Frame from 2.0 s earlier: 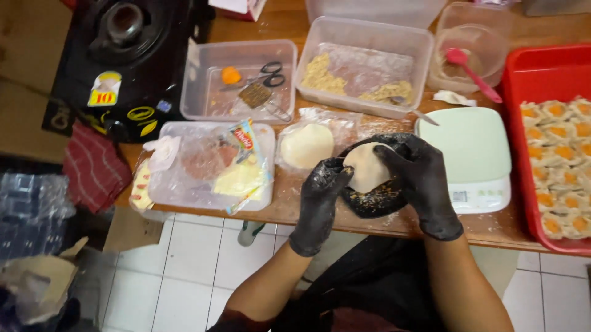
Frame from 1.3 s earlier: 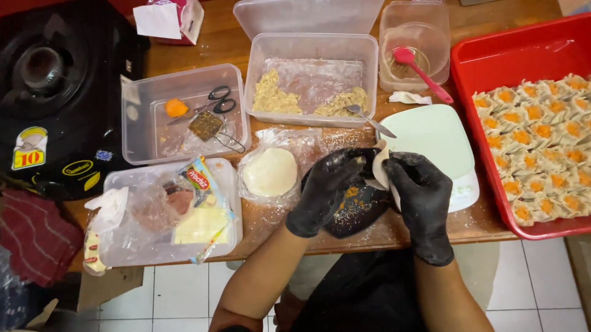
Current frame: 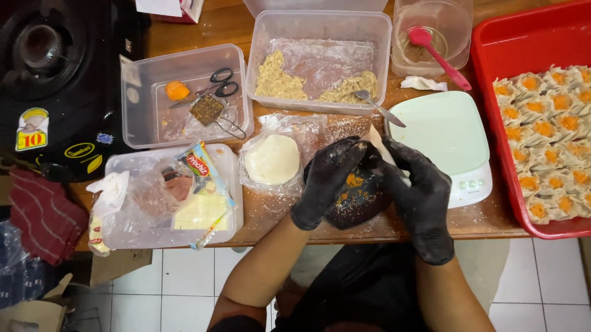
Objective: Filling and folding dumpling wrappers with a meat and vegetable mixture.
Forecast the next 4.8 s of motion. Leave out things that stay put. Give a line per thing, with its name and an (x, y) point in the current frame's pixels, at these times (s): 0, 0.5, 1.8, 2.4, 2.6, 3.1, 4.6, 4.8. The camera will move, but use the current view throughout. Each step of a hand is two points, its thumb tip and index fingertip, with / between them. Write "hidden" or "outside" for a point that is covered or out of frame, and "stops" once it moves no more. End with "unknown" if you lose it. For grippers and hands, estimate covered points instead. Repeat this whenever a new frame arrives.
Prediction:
round dumpling wrapper: (382, 151) (402, 155) (386, 161) (379, 156) (375, 157) (383, 155) (344, 154) (348, 161)
left hand: (366, 147)/(363, 144) (375, 152)/(378, 150) (384, 159)/(381, 148) (378, 161)/(370, 145) (371, 156)/(365, 147) (372, 158)/(371, 151) (337, 130)/(351, 125) (359, 146)/(377, 138)
right hand: (381, 163)/(392, 149) (435, 145)/(431, 137) (391, 157)/(398, 153) (384, 155)/(391, 156) (380, 155)/(386, 153) (394, 150)/(398, 150) (368, 153)/(361, 135) (362, 151)/(362, 132)

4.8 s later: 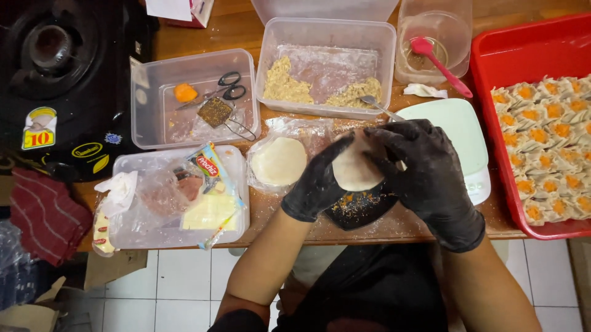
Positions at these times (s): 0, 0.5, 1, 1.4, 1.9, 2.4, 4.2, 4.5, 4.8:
round dumpling wrapper: (357, 162) (353, 161) (331, 140) (305, 136) (303, 140) (314, 140) (302, 140) (309, 141) (314, 141)
metal fork: (380, 107) (380, 107) (377, 100) (374, 95) (374, 64) (348, 92) (315, 80) (325, 90) (320, 97)
clear rectangular filling container: (326, 67) (326, 67) (326, 67) (326, 67) (326, 67) (324, 64) (316, 58) (318, 61) (315, 66)
scoop of meat filling: hidden hidden hidden hidden hidden hidden (316, 73) (315, 81) (312, 84)
left hand: (369, 147)/(385, 141) (349, 182)/(342, 167) (320, 133)/(331, 114) (295, 135)/(295, 120) (295, 138)/(300, 117) (324, 149)/(298, 133) (307, 149)/(281, 137) (285, 136)/(302, 119) (292, 135)/(311, 117)
right hand: (371, 153)/(371, 134) (376, 145)/(368, 129) (358, 128)/(350, 100) (398, 95)/(378, 92) (401, 49)/(404, 56) (351, 84)/(366, 91) (325, 72)/(339, 86) (326, 90)/(338, 92) (330, 93)/(343, 101)

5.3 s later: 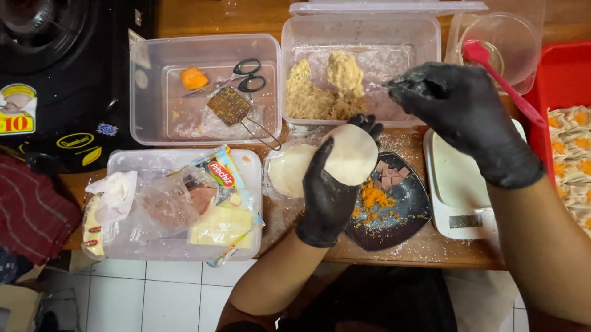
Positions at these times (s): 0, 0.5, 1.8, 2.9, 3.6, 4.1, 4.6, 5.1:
round dumpling wrapper: (350, 155) (342, 152) (358, 148) (321, 143) (397, 171) (524, 187) (533, 187) (506, 176)
metal fork: (377, 85) (372, 148) (408, 131) (390, 98) (401, 106) stops
scoop of meat filling: (344, 73) (338, 147) (356, 150) (321, 142) (396, 168) (524, 183) (535, 185) (506, 174)
left hand: (329, 144)/(358, 117) (310, 139)/(346, 113) (311, 139)/(343, 107) (289, 151)/(304, 119) (368, 156)/(395, 139) (480, 164)/(499, 138) (474, 165)/(495, 151) (455, 169)/(468, 153)
right hand: (395, 95)/(394, 85) (395, 165)/(386, 149) (439, 145)/(428, 133) (427, 115)/(406, 104) (455, 179)/(455, 139) (534, 186)/(557, 162) (582, 207)/(577, 190) (532, 171)/(529, 157)

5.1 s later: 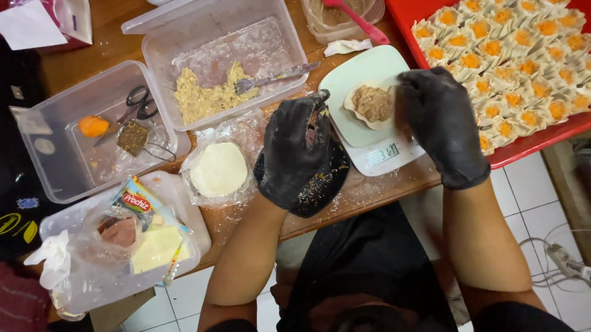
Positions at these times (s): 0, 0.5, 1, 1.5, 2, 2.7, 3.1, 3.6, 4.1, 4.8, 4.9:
round dumpling wrapper: (372, 104) (381, 93) (356, 96) (368, 96) (374, 90) (374, 90) (369, 89) (363, 90) (254, 129) (194, 130) (194, 119)
scoop of meat filling: (372, 102) (381, 91) (355, 96) (367, 96) (374, 89) (374, 89) (368, 87) (363, 90) (254, 129) (194, 134) (194, 121)
left hand: (322, 116)/(324, 97) (311, 112)/(315, 96) (301, 112)/(323, 89) (300, 103)/(336, 87) (293, 109)/(315, 75) (283, 105)/(311, 74) (285, 106)/(306, 72) (292, 100)/(316, 75) (270, 137)/(226, 111) (191, 147)/(171, 121) (174, 126)/(182, 94)
right hand: (405, 88)/(401, 77) (421, 75)/(409, 78) (395, 82)/(383, 56) (406, 81)/(398, 55) (457, 73)/(447, 58) (412, 57)/(409, 38) (392, 61)/(389, 53) (387, 69)/(391, 79) (346, 49)/(338, 45) (308, 77)/(286, 70) (290, 96)/(269, 81)

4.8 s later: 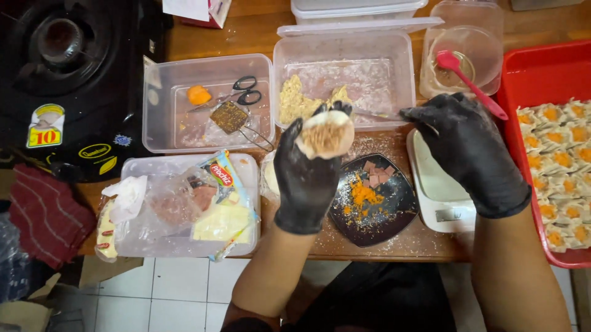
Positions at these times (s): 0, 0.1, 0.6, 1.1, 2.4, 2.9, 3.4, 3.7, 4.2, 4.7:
round dumpling wrapper: (326, 136) (326, 126) (337, 130) (348, 137) (325, 134) (299, 128) (323, 131) (325, 130) (321, 134) (320, 134)
metal fork: (385, 116) (379, 122) (438, 102) (424, 140) (400, 132) (372, 100) (405, 124) (404, 124) (390, 133) (384, 131)
scoop of meat filling: (324, 138) (324, 128) (334, 131) (346, 136) (325, 138) (300, 131) (322, 134) (323, 132) (320, 136) (319, 136)
left hand: (308, 148)/(299, 120) (299, 125)/(313, 101) (305, 117)/(341, 97) (321, 120)/(360, 104) (292, 122)/(330, 100) (263, 132)/(287, 94) (302, 132)/(308, 105) (297, 126)/(311, 103) (286, 122)/(322, 96) (284, 122)/(318, 99)
right hand: (421, 124)/(403, 111) (400, 134)/(388, 115) (499, 102)/(486, 110) (482, 130)/(453, 142) (445, 123)/(441, 124) (399, 87)/(389, 94) (462, 107)/(456, 117) (453, 110)/(443, 123) (431, 113)/(423, 123) (414, 115)/(410, 118)

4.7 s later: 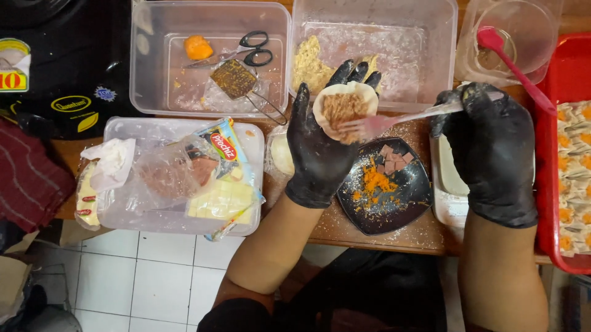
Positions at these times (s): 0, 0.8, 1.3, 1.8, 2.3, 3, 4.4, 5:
round dumpling wrapper: (345, 112) (330, 103) (335, 104) (338, 105) (330, 103) (342, 106) (348, 111) (347, 111)
metal fork: (416, 115) (464, 77) (490, 83) (454, 118) (424, 89) (439, 112) stops
scoop of meat filling: (344, 113) (329, 106) (334, 107) (336, 107) (330, 106) (343, 110) (347, 114) (346, 114)
left hand: (303, 93)/(344, 68) (280, 97)/(315, 57) (284, 93)/(327, 53) (286, 93)/(332, 57) (282, 96)/(316, 52) (302, 77)/(328, 56) (293, 78)/(347, 60) (296, 95)/(347, 58)
right hand: (455, 100)/(450, 103) (481, 81)/(463, 80) (539, 86)/(520, 84) (510, 103)/(487, 109) (462, 100)/(447, 98) (390, 135)/(395, 123) (391, 127)/(397, 125) (440, 125)/(467, 91)

